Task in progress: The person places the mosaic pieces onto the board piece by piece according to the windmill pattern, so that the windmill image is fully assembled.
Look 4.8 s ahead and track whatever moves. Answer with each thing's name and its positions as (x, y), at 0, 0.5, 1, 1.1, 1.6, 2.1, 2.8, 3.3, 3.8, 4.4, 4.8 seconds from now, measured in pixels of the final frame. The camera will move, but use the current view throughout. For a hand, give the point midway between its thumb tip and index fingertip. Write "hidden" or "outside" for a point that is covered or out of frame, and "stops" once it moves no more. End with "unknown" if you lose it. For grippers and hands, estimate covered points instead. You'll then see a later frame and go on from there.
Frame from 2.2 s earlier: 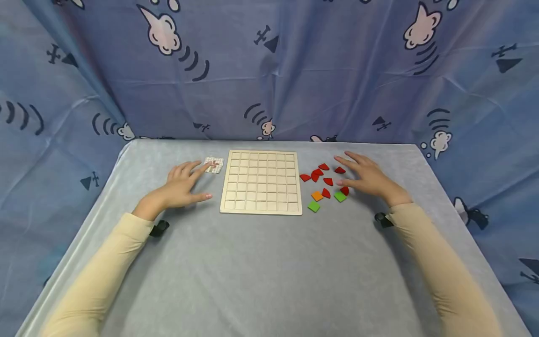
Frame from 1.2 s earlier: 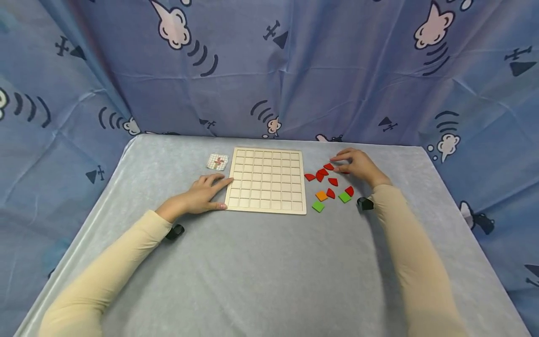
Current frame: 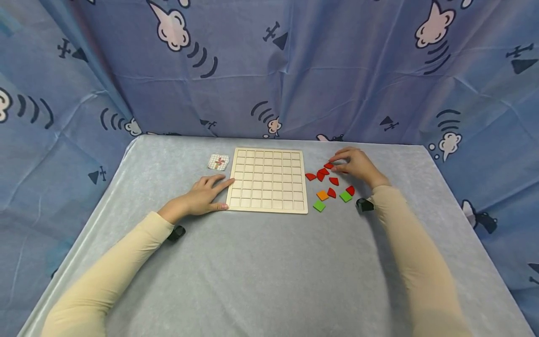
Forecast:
red quarter-circle mosaic piece: (311, 176) (311, 176) (309, 175) (310, 175) (304, 167) (285, 163) (269, 161) stops
right hand: (340, 165) (323, 174) (320, 179) (320, 178) (312, 168) (294, 162) (278, 161) stops

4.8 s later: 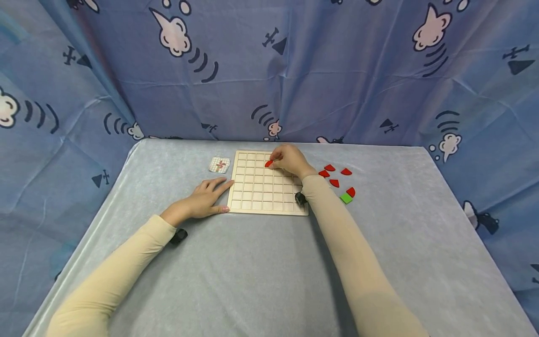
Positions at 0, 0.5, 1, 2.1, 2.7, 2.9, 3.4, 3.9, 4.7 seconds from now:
red quarter-circle mosaic piece: (320, 179) (320, 179) (320, 179) (320, 179) (320, 179) (320, 178) (320, 176) (305, 172) (275, 169)
right hand: (279, 163) (280, 161) (308, 158) (335, 179) (330, 180) (330, 181) (330, 178) (315, 175) (286, 169)

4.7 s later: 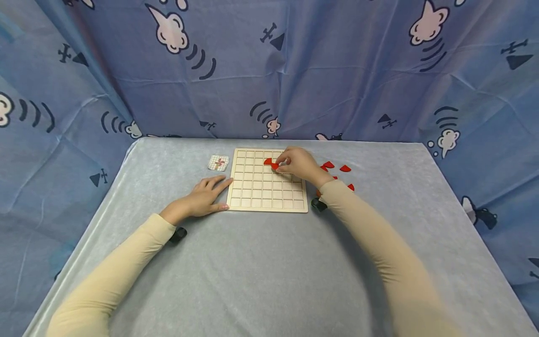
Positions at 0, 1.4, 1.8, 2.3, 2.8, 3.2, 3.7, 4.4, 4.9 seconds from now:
right hand: (285, 167) (277, 168) (277, 169) (277, 168) (277, 168) (277, 168) (278, 168) (289, 163) (319, 166)

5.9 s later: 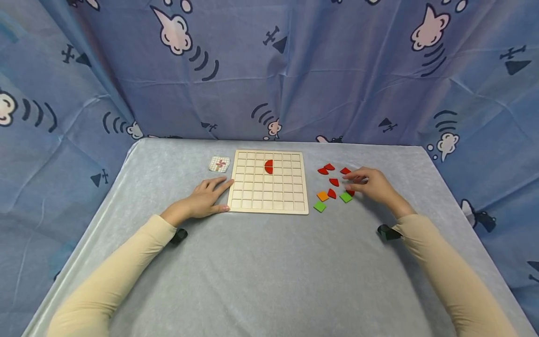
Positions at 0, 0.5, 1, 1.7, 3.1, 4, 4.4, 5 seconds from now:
red quarter-circle mosaic piece: (329, 167) (329, 167) (329, 167) (329, 167) (328, 167) (294, 170) (286, 171) (281, 170)
right hand: (353, 182) (359, 173) (342, 171) (340, 167) (334, 163) (302, 165) (292, 165) (290, 165)

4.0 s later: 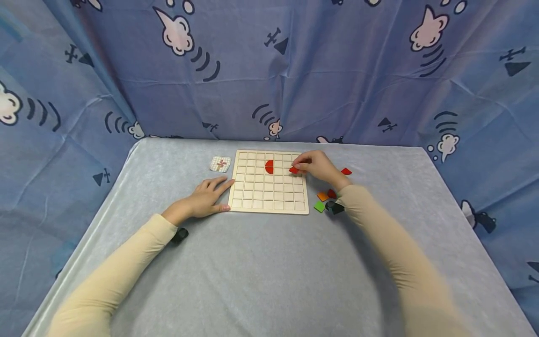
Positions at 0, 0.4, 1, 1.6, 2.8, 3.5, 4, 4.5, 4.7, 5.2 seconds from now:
red quarter-circle mosaic piece: (294, 170) (286, 171) (282, 171) stops
right hand: (302, 166) (293, 165) (290, 165) (288, 170) (288, 170) (287, 170) (288, 170) (288, 170) (290, 166) (323, 152)

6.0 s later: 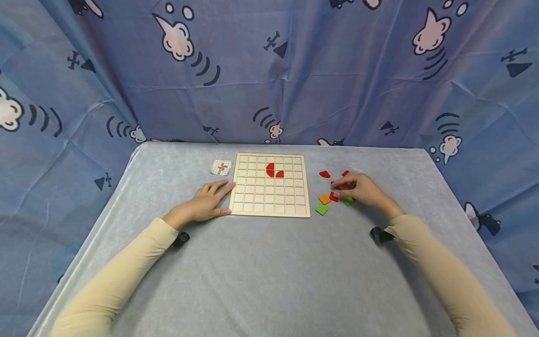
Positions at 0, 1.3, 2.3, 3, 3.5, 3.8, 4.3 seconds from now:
red quarter-circle mosaic piece: (334, 198) (333, 197) (333, 194) (317, 182) (299, 175) (293, 174) (289, 174)
right hand: (342, 190) (340, 196) (339, 195) (324, 182) (306, 175) (299, 173) (295, 173)

